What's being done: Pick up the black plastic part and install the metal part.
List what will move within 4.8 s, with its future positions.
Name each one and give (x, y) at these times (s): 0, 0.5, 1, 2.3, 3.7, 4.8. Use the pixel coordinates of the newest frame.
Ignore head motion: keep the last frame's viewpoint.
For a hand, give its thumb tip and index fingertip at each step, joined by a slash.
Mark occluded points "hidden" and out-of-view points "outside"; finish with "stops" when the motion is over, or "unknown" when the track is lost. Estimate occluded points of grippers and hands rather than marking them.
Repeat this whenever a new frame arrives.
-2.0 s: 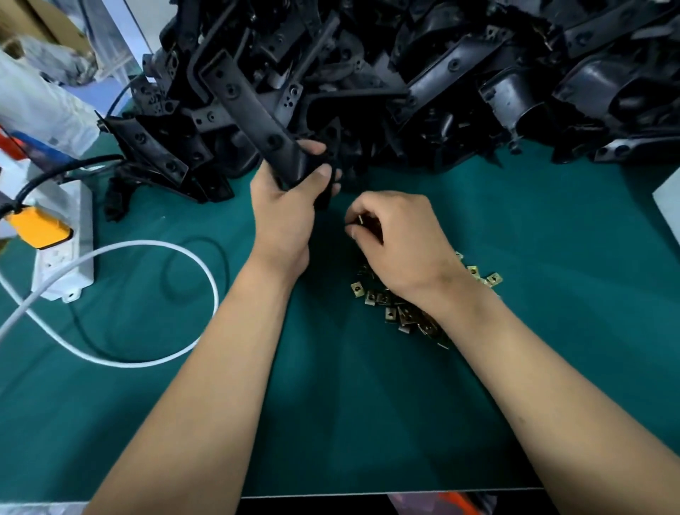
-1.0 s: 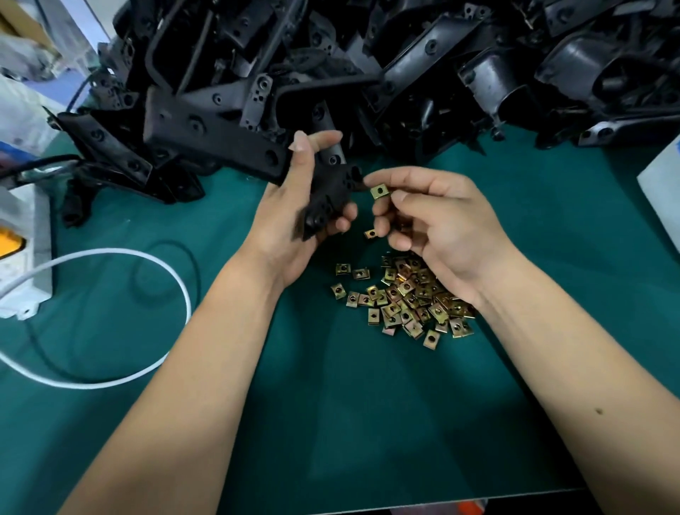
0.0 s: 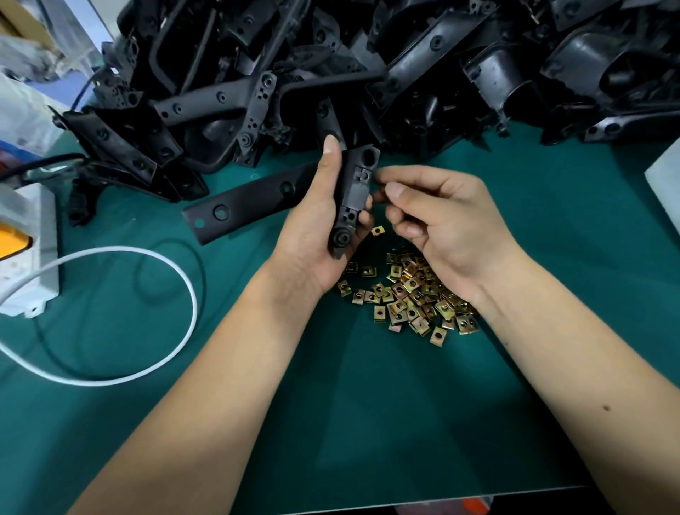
black plastic bracket: (303, 191) (305, 189) (305, 187) (305, 181) (287, 195) (293, 191)
brass clip nut: (382, 186) (380, 181) (379, 186) (374, 186) (329, 158) (353, 165)
left hand: (338, 139)/(369, 174) (342, 137)/(371, 176) (344, 137)/(372, 177) (363, 142)/(368, 178) (286, 138)/(354, 186) (315, 139)/(355, 177)
right hand: (390, 193)/(378, 181) (383, 187)/(392, 177) (383, 192)/(392, 177) (379, 188)/(381, 205) (360, 204)/(352, 198) (349, 204)/(355, 180)

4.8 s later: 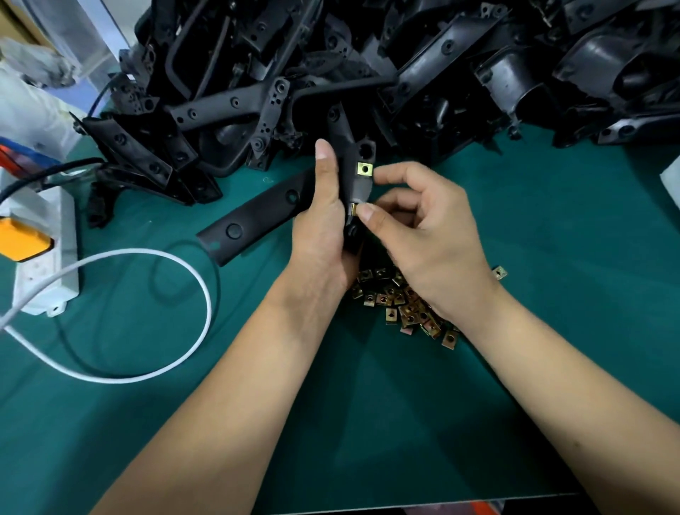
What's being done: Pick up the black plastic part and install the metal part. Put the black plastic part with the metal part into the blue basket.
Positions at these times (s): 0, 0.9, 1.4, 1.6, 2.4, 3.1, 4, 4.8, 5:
black plastic bracket: (305, 194) (322, 197) (305, 188) (318, 186) outside outside hidden hidden hidden
black plastic bracket: (318, 95) (318, 95) (318, 95) (318, 95) (318, 95) (318, 95) (318, 95) (318, 95) (310, 127)
brass clip nut: (364, 169) (381, 174) (373, 180) (383, 171) hidden hidden hidden hidden hidden
brass clip nut: (353, 209) (368, 218) (362, 216) hidden hidden hidden hidden hidden hidden
left hand: (328, 143)/(366, 180) (358, 150)/(405, 190) (341, 146)/(356, 177) (347, 142)/(370, 165) outside outside (367, 178)/(369, 177) (373, 185)/(367, 151) (369, 169)/(347, 168)
right hand: (361, 208)/(367, 184) (381, 212)/(392, 201) (374, 198)/(377, 207) (373, 191)/(385, 198) outside outside (390, 248)/(411, 225) (367, 222)/(370, 229) (382, 220)/(369, 217)

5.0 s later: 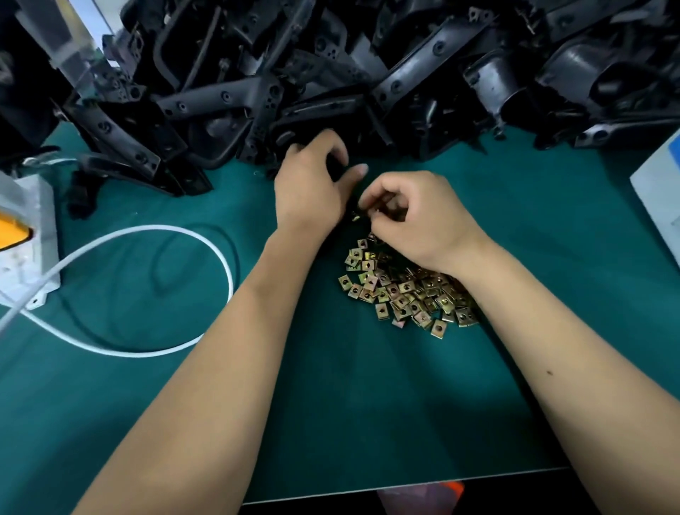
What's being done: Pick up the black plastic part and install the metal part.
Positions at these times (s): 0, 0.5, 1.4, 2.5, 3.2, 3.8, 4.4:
black plastic bracket: (308, 119) (304, 124) (356, 163) (356, 178) (363, 183) (372, 178) (376, 174)
brass clip nut: hidden hidden hidden (401, 165) (401, 175) (395, 187) (395, 181)
left hand: (361, 165)/(340, 164) (301, 159)/(294, 149) (353, 177)/(343, 192) (397, 209)/(371, 142) (401, 223)/(359, 139) (410, 228)/(375, 143) (406, 227)/(376, 132)
right hand: (374, 215)/(361, 212) (399, 158)/(393, 178) (402, 140)/(394, 182) (405, 175)/(391, 161) (407, 183)/(394, 174) (395, 190)/(392, 196) (392, 183)/(398, 190)

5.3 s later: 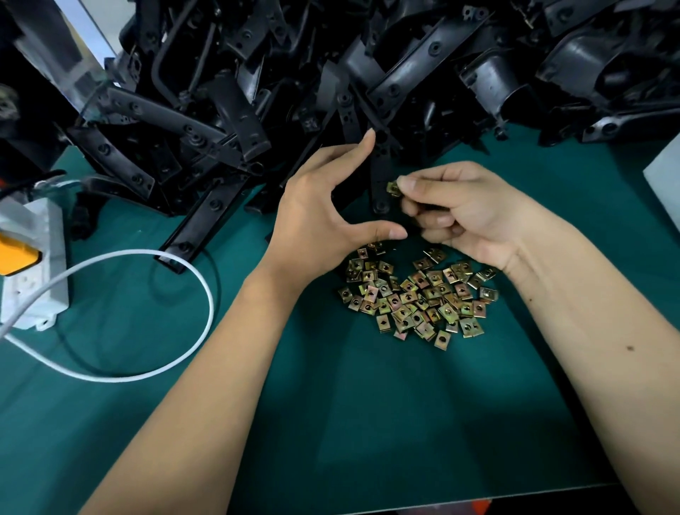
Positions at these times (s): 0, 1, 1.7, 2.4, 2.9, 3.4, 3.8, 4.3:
black plastic bracket: (358, 189) (358, 192) (365, 194) (360, 188) (351, 184) (351, 185) (341, 187) (309, 156)
brass clip nut: (394, 188) (393, 192) (391, 190) hidden hidden hidden hidden (490, 189)
brass clip nut: hidden hidden hidden (403, 203) (410, 189) (394, 181) (396, 191) hidden
left hand: (403, 232)/(366, 138) (404, 232)/(365, 141) (410, 234)/(371, 135) (406, 230)/(368, 137) (398, 223)/(354, 137) (399, 223)/(356, 138) (385, 218)/(347, 144) (347, 158)/(298, 117)
right hand: (398, 189)/(396, 198) (402, 189)/(396, 198) (400, 191)/(396, 201) (467, 159)/(475, 158) (405, 196)/(407, 180) (399, 182)/(387, 189) (405, 190)/(396, 189) (346, 222)/(329, 209)

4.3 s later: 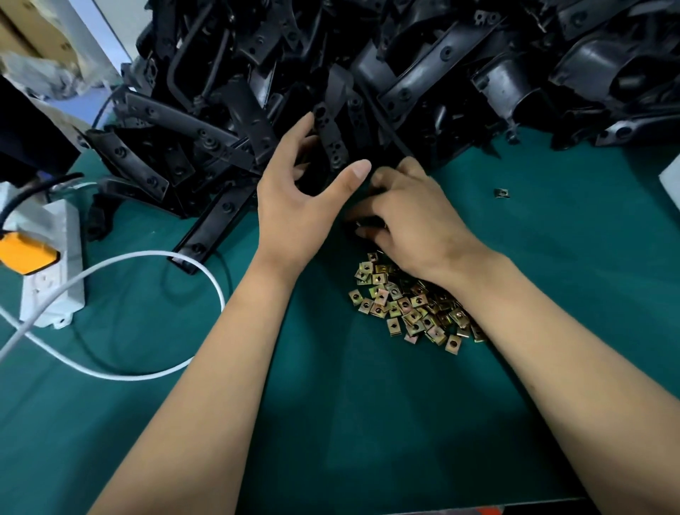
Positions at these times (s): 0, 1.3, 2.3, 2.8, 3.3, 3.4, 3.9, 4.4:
black plastic bracket: (321, 159) (369, 189) (339, 175) (341, 184) (366, 208) (368, 210) (373, 215) (383, 220)
brass clip nut: hidden (401, 186) (360, 172) (361, 182) (390, 210) (390, 213) (395, 220) (405, 227)
left hand: (359, 161)/(310, 121) (416, 227)/(371, 135) (393, 199)/(327, 126) (389, 213)/(338, 133) (405, 257)/(379, 148) (406, 261)/(381, 151) (411, 266)/(385, 163) (421, 277)/(396, 166)
right hand: (357, 225)/(339, 212) (400, 169)/(409, 195) (392, 234)/(391, 233) (386, 224)/(399, 238) (409, 191)/(406, 175) (415, 188)/(406, 178) (418, 191)/(426, 163) (414, 195)/(424, 164)

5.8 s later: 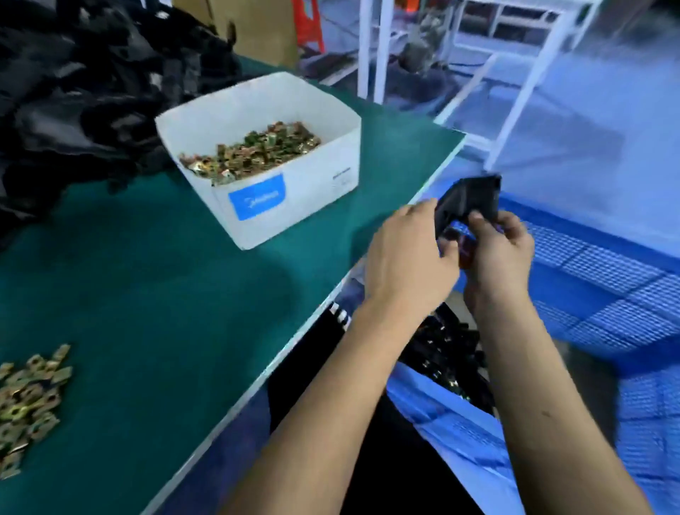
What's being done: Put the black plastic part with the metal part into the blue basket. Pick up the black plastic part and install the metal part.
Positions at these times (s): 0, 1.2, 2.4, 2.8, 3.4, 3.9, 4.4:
left hand: (446, 239)/(436, 225) (161, 184)/(174, 178) outside outside outside outside outside
right hand: (470, 219)/(476, 220) (208, 196)/(196, 197) outside outside outside outside outside

